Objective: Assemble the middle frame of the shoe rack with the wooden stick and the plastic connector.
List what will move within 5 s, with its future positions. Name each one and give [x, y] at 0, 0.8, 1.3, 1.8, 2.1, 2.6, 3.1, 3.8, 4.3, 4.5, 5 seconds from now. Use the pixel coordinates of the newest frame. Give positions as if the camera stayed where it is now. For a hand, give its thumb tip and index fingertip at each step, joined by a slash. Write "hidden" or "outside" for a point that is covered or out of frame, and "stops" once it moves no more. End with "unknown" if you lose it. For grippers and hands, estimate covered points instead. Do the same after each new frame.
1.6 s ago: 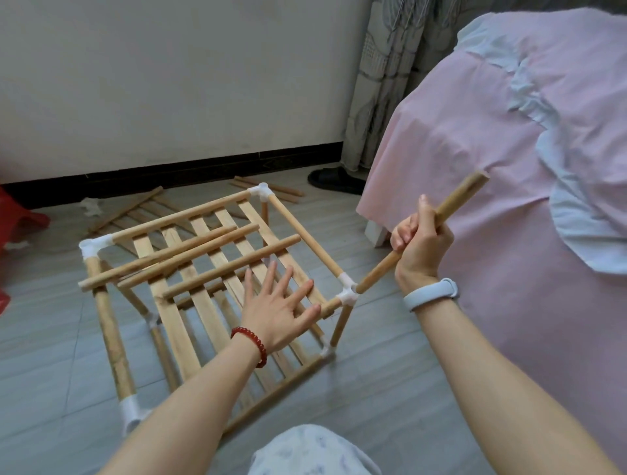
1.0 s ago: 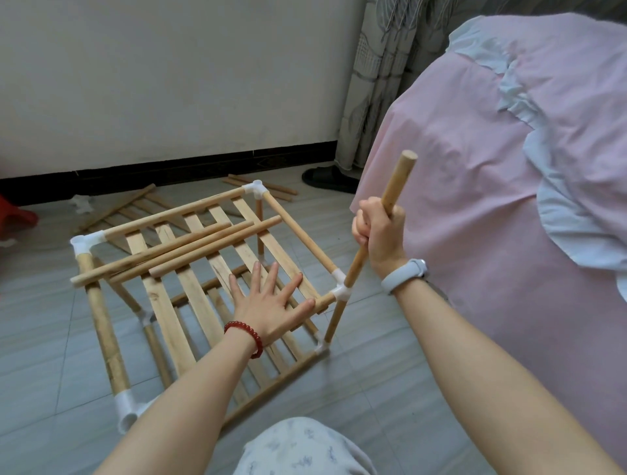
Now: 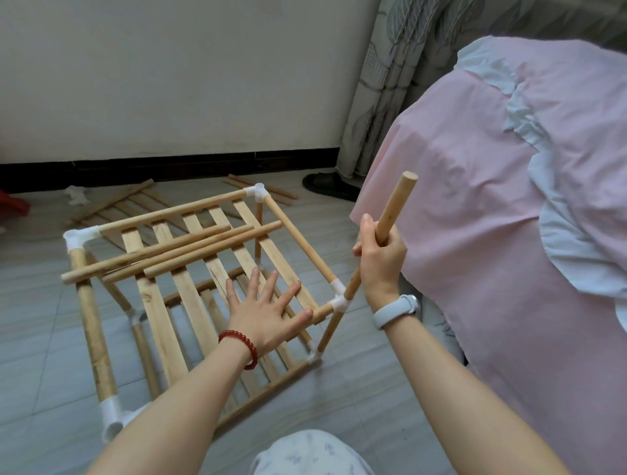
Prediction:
wooden shoe rack frame: [206, 299] [206, 299] [214, 300] [211, 276] stops
wooden stick: [379, 235] [378, 240] [383, 228] [322, 143] [270, 120] stops
wooden stick: [213, 249] [213, 249] [213, 249] [213, 249] [237, 223] [273, 177] [365, 227] [331, 216] [358, 229] [348, 222] [359, 227]
left hand: [311, 310]/[300, 276] [286, 315]/[279, 284] [140, 334]/[140, 304] [235, 321]/[236, 327] [278, 305]/[276, 297] [250, 326]/[252, 281] [250, 324]/[256, 279] [253, 325]/[251, 273] [252, 324]/[251, 276] [250, 326]/[251, 277] [246, 327]/[251, 277]
right hand: [366, 216]/[365, 240] [357, 250]/[362, 266] [227, 355]/[208, 326] [304, 269]/[289, 258] [261, 245]/[261, 256] [284, 221]/[284, 211] [345, 227]/[342, 247] [319, 223]/[321, 237] [356, 197]/[356, 226] [338, 198]/[350, 223] [345, 206]/[356, 229]

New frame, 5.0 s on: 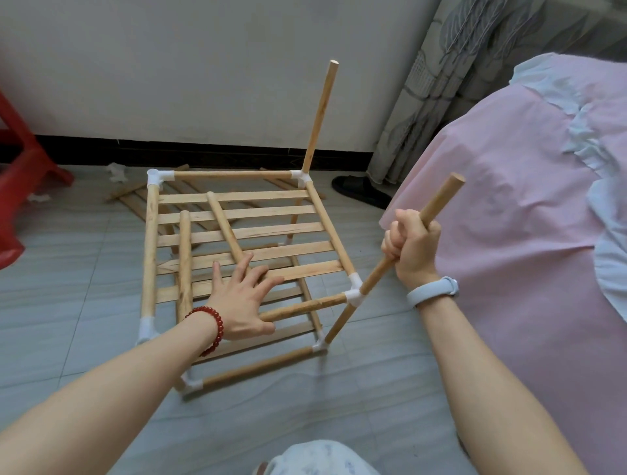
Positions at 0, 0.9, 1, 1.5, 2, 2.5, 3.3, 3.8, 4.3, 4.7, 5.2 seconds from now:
wooden shoe rack frame: [245, 264] [245, 264] [245, 264] [245, 264] [247, 269] [249, 267] [226, 285] [232, 272] stops
wooden stick: [320, 117] [320, 117] [320, 117] [320, 117] [320, 117] [308, 111] [115, 106] stops
wooden stick: [411, 235] [406, 236] [403, 233] [403, 233] [402, 229] [408, 229] [321, 130] [310, 120] stops
wooden stick: [185, 266] [185, 266] [185, 266] [185, 266] [185, 266] [185, 266] [247, 295] [402, 237] [428, 257] [403, 228] [408, 230]
left hand: [275, 321]/[284, 272] [276, 319]/[285, 271] [275, 317]/[284, 269] [275, 318]/[284, 269] [200, 278]/[212, 254] [155, 323]/[174, 302] [269, 346]/[268, 312] [252, 338]/[247, 288] [271, 317]/[255, 274] [279, 307]/[261, 268] [279, 309]/[261, 268]
right hand: [393, 212]/[404, 237] [387, 214]/[396, 234] [392, 205]/[391, 227] [387, 222]/[390, 236] [352, 278]/[356, 296] [260, 317]/[255, 317] [301, 291]/[290, 278] [374, 254]/[381, 245] [389, 261]/[396, 256] [373, 248]/[373, 244] [377, 230]/[376, 257]

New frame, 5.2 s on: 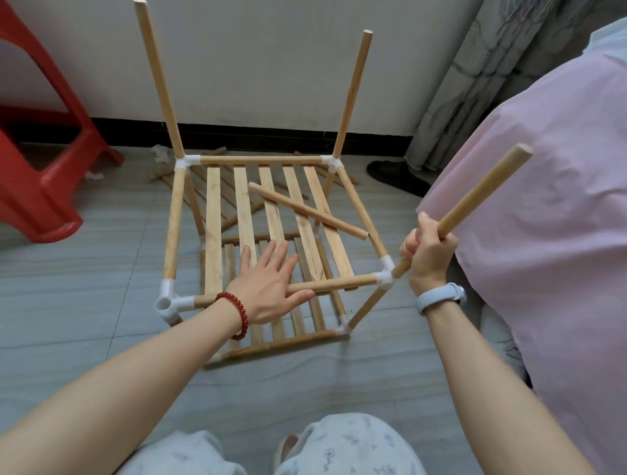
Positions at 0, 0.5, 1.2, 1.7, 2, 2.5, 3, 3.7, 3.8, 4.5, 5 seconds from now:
wooden shoe rack frame: [269, 245] [269, 245] [269, 245] [269, 245] [269, 245] [269, 245] [268, 247] [294, 253] [306, 250] stops
wooden stick: [161, 80] [161, 80] [161, 80] [161, 80] [161, 80] [161, 80] [151, 75] [119, 180] [149, 218] [186, 228] [186, 228]
wooden stick: [352, 95] [352, 95] [352, 95] [352, 95] [352, 95] [352, 95] [337, 83] [430, 120] [416, 110] [403, 104] [403, 104]
wooden stick: [458, 213] [455, 213] [447, 217] [444, 215] [444, 218] [440, 223] [440, 223] [431, 118] [417, 108] [403, 104] [403, 104]
wooden stick: [309, 211] [309, 211] [309, 211] [309, 211] [309, 211] [304, 210] [311, 219] [409, 210] [437, 210] [513, 242] [489, 235]
left hand: [313, 289]/[295, 248] [312, 288]/[299, 252] [311, 289]/[299, 252] [310, 287]/[299, 250] [309, 288]/[300, 251] [207, 265]/[211, 249] [167, 276]/[191, 251] [336, 323]/[314, 294] [344, 310]/[328, 279] [351, 300]/[340, 269] [362, 299]/[346, 258]
right hand: [419, 214]/[417, 242] [448, 190]/[442, 207] [426, 201]/[429, 223] [439, 190]/[434, 210] [439, 191]/[435, 210] [343, 235]/[335, 249] [307, 218]/[304, 213] [398, 200]/[396, 193] [422, 205]/[424, 202] [495, 219]/[492, 247] [464, 220]/[473, 250]

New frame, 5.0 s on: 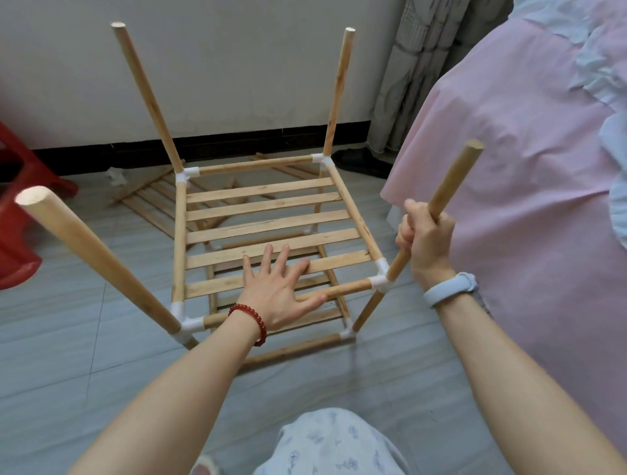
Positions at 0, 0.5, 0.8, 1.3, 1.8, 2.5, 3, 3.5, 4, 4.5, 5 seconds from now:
wooden stick: [432, 213] [433, 212] [433, 210] [430, 216] [430, 215] [414, 241] [414, 241] hidden hidden hidden hidden
left hand: [324, 294]/[308, 255] [324, 292]/[309, 253] [323, 293]/[308, 253] [323, 294]/[308, 254] [323, 293]/[308, 254] [254, 249]/[249, 237] outside outside outside outside outside
right hand: [405, 202]/[414, 231] [415, 196]/[410, 218] [417, 197]/[408, 219] [409, 209]/[411, 229] [406, 220]/[397, 237] [311, 256]/[309, 273] outside outside [9, 342]/[18, 345] outside outside

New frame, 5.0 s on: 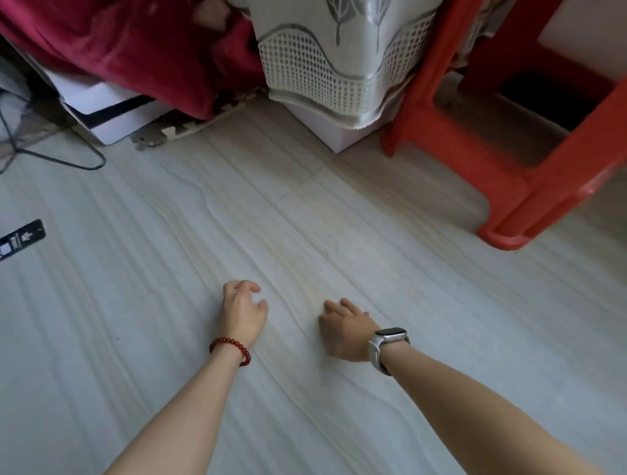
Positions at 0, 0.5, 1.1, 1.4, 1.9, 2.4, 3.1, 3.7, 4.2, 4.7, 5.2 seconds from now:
white plastic connector: [238, 299] outside outside outside outside outside outside outside outside outside hidden
white plastic connector: [576, 185] [576, 185] [576, 185] [576, 185] [583, 201] [587, 217] [594, 243] hidden hidden hidden hidden
pair of white plastic connectors: outside outside outside outside outside outside [614, 236] outside outside outside hidden
left hand: [261, 300]/[257, 288] [552, 202]/[532, 183] outside [617, 204]/[610, 182] [599, 213]/[579, 186] [624, 239]/outside [587, 263]/[596, 242] outside outside outside unknown
right hand: [327, 345]/[321, 318] outside/[614, 277] outside outside outside outside [609, 244]/[607, 234] outside outside outside unknown

